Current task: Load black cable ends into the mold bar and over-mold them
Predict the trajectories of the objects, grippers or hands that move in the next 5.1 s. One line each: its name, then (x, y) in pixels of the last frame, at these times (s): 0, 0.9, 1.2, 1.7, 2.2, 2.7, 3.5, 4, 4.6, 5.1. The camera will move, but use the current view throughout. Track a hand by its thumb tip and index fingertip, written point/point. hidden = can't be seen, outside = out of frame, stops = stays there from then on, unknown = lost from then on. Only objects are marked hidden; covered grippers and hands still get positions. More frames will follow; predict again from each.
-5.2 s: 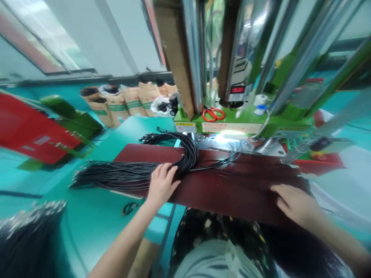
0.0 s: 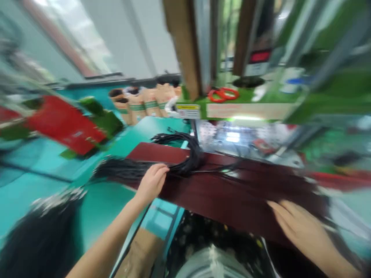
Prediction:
small bunch of black cables with metal plugs: (255, 193) (263, 204) (259, 198) (260, 203) (260, 196) (273, 190) (260, 222) (269, 217) outside (223, 242)
left hand: (164, 175)/(170, 170) (246, 202)/(242, 202) (238, 200)/(234, 200) (229, 196)/(229, 200) (229, 195)/(233, 186) (257, 189)/(258, 179) (238, 236)/(240, 230) (276, 214)/(268, 221) (277, 275)/outside unknown
right hand: (280, 212)/(269, 206) (286, 218)/(280, 216) (290, 216)/(287, 219) (293, 218)/(289, 220) (297, 214)/(292, 215) (282, 221)/(275, 217) (283, 194)/(270, 196) (293, 186)/(261, 168) (221, 181)/(215, 178) (166, 202)/(158, 190)

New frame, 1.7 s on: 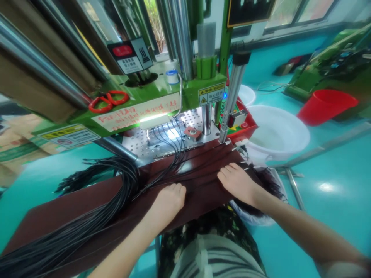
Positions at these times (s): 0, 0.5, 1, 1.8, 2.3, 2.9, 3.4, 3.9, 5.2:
small bunch of black cables with metal plugs: (203, 181) (201, 176) (208, 165) (198, 204) (202, 194) (204, 264) (169, 256) (147, 251) (193, 213)
left hand: (179, 194)/(181, 198) (178, 194)/(179, 182) (198, 171)/(197, 162) (191, 227)/(193, 219) (204, 190)/(205, 197) (197, 258)/(207, 253) unknown
right hand: (224, 177)/(223, 181) (226, 172)/(225, 174) (218, 185)/(214, 185) (200, 171)/(192, 179) (199, 163)/(179, 159) (150, 194)/(146, 194) (104, 263)/(83, 259) (122, 224)/(113, 220) (214, 169)/(209, 175)

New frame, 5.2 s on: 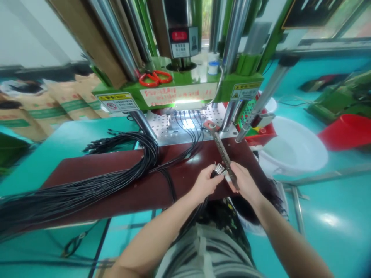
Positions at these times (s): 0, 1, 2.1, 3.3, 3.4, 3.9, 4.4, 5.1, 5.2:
slotted metal mold bar: (225, 158) (220, 157) (219, 159) (216, 163) stops
left hand: (226, 175)/(221, 174) (223, 171)/(221, 173) (218, 167)/(213, 172) (211, 165)/(207, 170) (212, 165)/(207, 170) (207, 162)/(205, 168) (207, 163)/(202, 169) (199, 158)/(197, 167) (200, 159)/(198, 167)
right hand: (230, 163)/(224, 168) (229, 166)/(222, 160) (227, 167)/(221, 161) (225, 171)/(219, 164) stops

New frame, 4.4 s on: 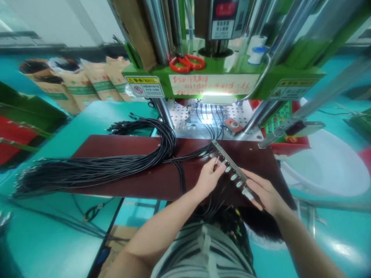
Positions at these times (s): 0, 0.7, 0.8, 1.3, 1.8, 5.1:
small bunch of black cables with metal plugs: (212, 199) (213, 200) (213, 199) (213, 198) (220, 184) (216, 170)
small bunch of black cables with molded ends: (208, 147) (208, 147) (208, 147) (208, 147) (208, 147) (226, 140)
slotted metal mold bar: (208, 110) (208, 110) (208, 110) (208, 110) (208, 110) (218, 117)
left hand: (225, 166)/(219, 171) (218, 160)/(214, 168) (219, 161)/(215, 169) (218, 161)/(214, 170) (214, 152)/(214, 156) (230, 125)/(237, 129)
right hand: (244, 179)/(237, 170) (244, 180)/(236, 171) (244, 181)/(236, 171) (241, 184)/(234, 173) (249, 178)/(248, 173) (236, 102)/(232, 107)

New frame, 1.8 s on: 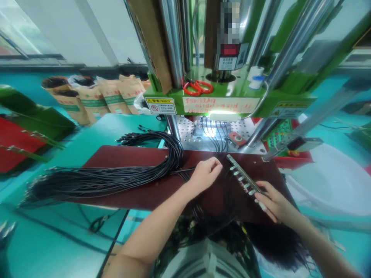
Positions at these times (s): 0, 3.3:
small bunch of black cables with metal plugs: (227, 197) (222, 182)
small bunch of black cables with molded ends: (220, 150) (231, 153)
slotted metal mold bar: (212, 124) (222, 130)
left hand: (220, 165)/(220, 169) (234, 140)/(241, 143)
right hand: (255, 192)/(254, 186) (239, 118)/(236, 122)

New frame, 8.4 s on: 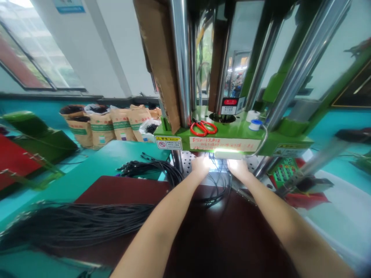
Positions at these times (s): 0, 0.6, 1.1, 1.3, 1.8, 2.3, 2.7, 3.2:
right hand: (229, 160)/(228, 161) (228, 163)/(225, 161) (223, 161)/(223, 161) (221, 160)/(220, 160) (220, 158)/(219, 159) (222, 156)/(220, 158) (221, 164)/(220, 161) (221, 159)/(220, 160)

